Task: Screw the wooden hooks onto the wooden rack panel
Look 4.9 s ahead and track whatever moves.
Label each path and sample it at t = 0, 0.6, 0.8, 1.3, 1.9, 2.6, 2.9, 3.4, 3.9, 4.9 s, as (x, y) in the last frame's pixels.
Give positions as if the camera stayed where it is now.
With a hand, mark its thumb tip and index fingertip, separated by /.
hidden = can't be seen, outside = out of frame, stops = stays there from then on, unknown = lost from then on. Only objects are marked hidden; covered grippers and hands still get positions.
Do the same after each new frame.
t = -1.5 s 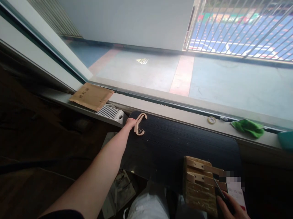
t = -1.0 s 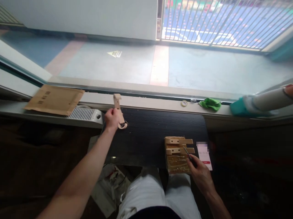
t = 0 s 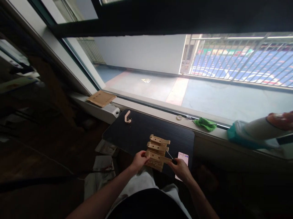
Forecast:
black-handled screwdriver: (172, 159) (167, 157) (167, 161) (168, 155) (165, 161) (166, 156) (166, 155) (165, 155) (163, 163) (164, 156)
left hand: (150, 156)/(149, 155) (146, 154)/(148, 153) (144, 156)/(146, 157) (146, 152)/(148, 154) (144, 156)/(145, 158) (147, 152)/(148, 153) (146, 153)/(148, 153) (146, 153)/(148, 152) (143, 158)/(146, 156) (146, 152)/(147, 152)
right hand: (169, 161)/(171, 167) (165, 158)/(166, 164) (165, 160)/(166, 166) (166, 156)/(167, 162) (164, 161)/(165, 167) (165, 157)/(166, 161) (165, 156)/(166, 160) (164, 156)/(165, 160) (162, 163)/(163, 167) (163, 157)/(164, 161)

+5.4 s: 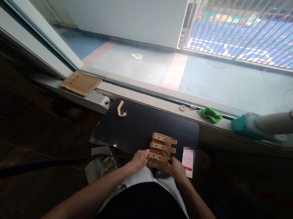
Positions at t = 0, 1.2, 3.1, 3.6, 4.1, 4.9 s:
black-handled screwdriver: (168, 159) (170, 154) hidden (170, 154) stops
left hand: (147, 155)/(149, 154) (150, 153)/(151, 153) (125, 111)/(124, 111) (139, 117)/(139, 115) (150, 149)/(153, 149) (150, 150)/(152, 149)
right hand: (168, 161)/(169, 164) (170, 157)/(171, 158) unknown

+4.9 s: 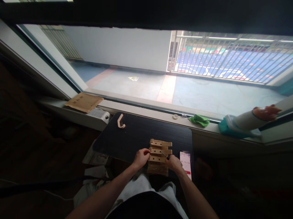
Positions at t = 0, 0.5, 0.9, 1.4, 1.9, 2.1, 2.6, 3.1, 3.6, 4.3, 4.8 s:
wooden hook: (157, 159) (157, 159) (157, 159) (163, 160) (163, 160) (163, 160) (164, 161) (158, 159) (158, 165) (157, 161) (159, 160)
black-handled screwdriver: (167, 156) (166, 157) (166, 157) (166, 157) (166, 157) (166, 157) (167, 158) (167, 157) (167, 164) (166, 160) (167, 159)
left hand: (148, 154)/(151, 153) (149, 155)/(151, 154) (152, 157)/(154, 156) (158, 159)/(159, 161) (159, 159)/(160, 162) (159, 159)/(160, 162) (160, 159)/(161, 163) (150, 155)/(151, 156) (150, 161)/(150, 161) (149, 157)/(149, 157) (153, 159)/(155, 160)
right hand: (167, 159)/(168, 161) (167, 160)/(169, 161) (167, 160)/(169, 162) (167, 160)/(169, 162) (167, 160)/(169, 161) (167, 160)/(169, 162) (167, 160)/(169, 162) (167, 159)/(169, 162) (168, 166)/(170, 169) (166, 162)/(168, 165) (166, 160)/(169, 163)

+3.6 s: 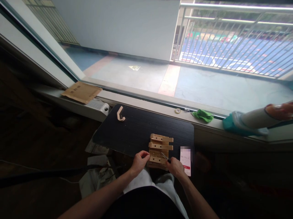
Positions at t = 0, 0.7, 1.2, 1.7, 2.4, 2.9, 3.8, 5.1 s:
wooden hook: (157, 160) (157, 156) (159, 156) (162, 156) (163, 157) (164, 157) (158, 156) (163, 157)
left hand: (149, 156)/(150, 156) (149, 152)/(149, 152) (153, 154)/(155, 156) (159, 155)/(160, 158) (159, 155)/(162, 156) (161, 156)/(161, 160) (150, 153)/(151, 154) (161, 155)/(159, 158)
right hand: (168, 161)/(169, 164) (166, 157)/(168, 161) (166, 156)/(169, 158) stops

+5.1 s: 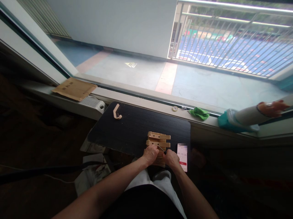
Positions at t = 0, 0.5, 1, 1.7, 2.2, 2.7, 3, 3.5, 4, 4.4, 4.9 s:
black-handled screwdriver: (164, 151) (164, 152) (170, 155) (160, 155) (158, 153) (159, 151) (159, 153) (161, 153) (161, 154) (159, 154) (158, 152)
right hand: (164, 153)/(166, 155) (164, 154)/(166, 155) (170, 158)/(169, 156) (163, 158)/(160, 159) (161, 156)/(160, 158) (162, 154)/(160, 155) (161, 154)/(162, 157) (162, 153)/(162, 156) (161, 153)/(162, 156) (161, 155)/(159, 157) (158, 154)/(158, 155)

